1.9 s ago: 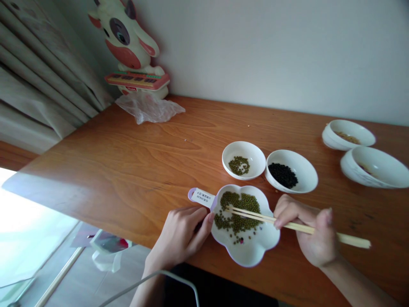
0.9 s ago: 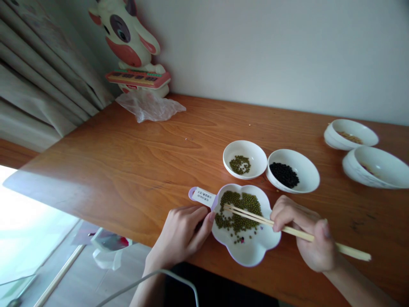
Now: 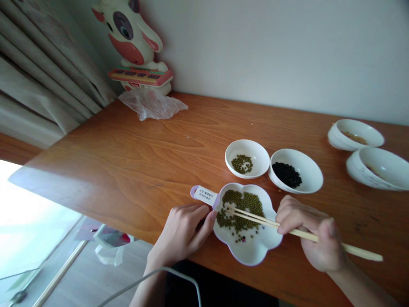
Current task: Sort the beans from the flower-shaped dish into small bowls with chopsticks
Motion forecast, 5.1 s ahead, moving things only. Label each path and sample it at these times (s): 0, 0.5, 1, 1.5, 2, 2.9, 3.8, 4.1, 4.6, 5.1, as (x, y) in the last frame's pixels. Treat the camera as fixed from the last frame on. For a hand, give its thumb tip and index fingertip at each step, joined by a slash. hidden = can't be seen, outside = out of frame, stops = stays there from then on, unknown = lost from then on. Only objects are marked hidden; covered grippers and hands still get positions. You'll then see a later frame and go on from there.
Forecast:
pair of wooden chopsticks: (307, 235) (310, 231) (309, 229) (314, 231) (355, 200) (344, 223) (324, 236) (322, 229) (321, 230) (326, 226)
small reddish-brown bean: hidden hidden hidden (234, 210) (270, 168) hidden hidden hidden hidden hidden
right hand: (331, 226)/(284, 239) (350, 221)/(289, 236) (352, 217)/(289, 234) (351, 215)/(292, 233) outside/(360, 210) outside/(320, 230) (365, 217)/(310, 250) (365, 207)/(308, 241) (353, 208)/(305, 242) (356, 199)/(309, 236)

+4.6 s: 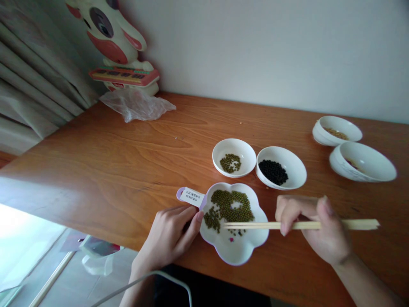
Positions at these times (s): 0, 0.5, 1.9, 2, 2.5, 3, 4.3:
pair of wooden chopsticks: (301, 225) (305, 220) (307, 216) (304, 217) (308, 214) (318, 213) (304, 220)
right hand: (328, 202)/(287, 238) (332, 193)/(291, 231) (328, 184)/(295, 229) (325, 183)/(293, 229) (330, 179)/(298, 224) (338, 179)/(307, 225) (319, 190)/(293, 230)

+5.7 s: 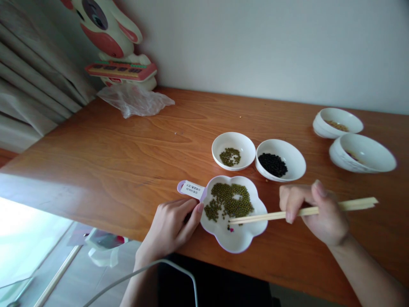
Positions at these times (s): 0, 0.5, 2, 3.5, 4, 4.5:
pair of wooden chopsticks: (303, 211) (300, 209) (284, 230) hidden hidden (309, 207)
left hand: (200, 209)/(191, 222) (200, 209)/(192, 222) (201, 209)/(193, 220) (205, 204)/(198, 218) (205, 205)/(202, 218) (205, 203)/(201, 216)
right hand: (318, 184)/(292, 223) (314, 184)/(286, 219) (301, 222)/(269, 239) unknown

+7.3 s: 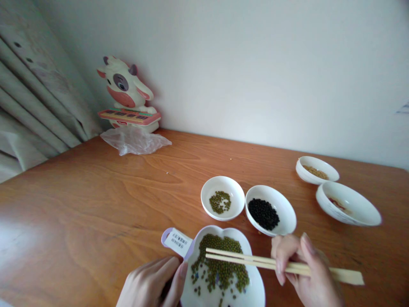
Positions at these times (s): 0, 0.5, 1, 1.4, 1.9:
pair of wooden chopsticks: (284, 266) (289, 261) (290, 258) (294, 268) (293, 276)
right hand: (303, 239)/(281, 274) (311, 234)/(284, 272) (305, 230)/(290, 273) (314, 244)/(281, 275) (326, 259)/(279, 288)

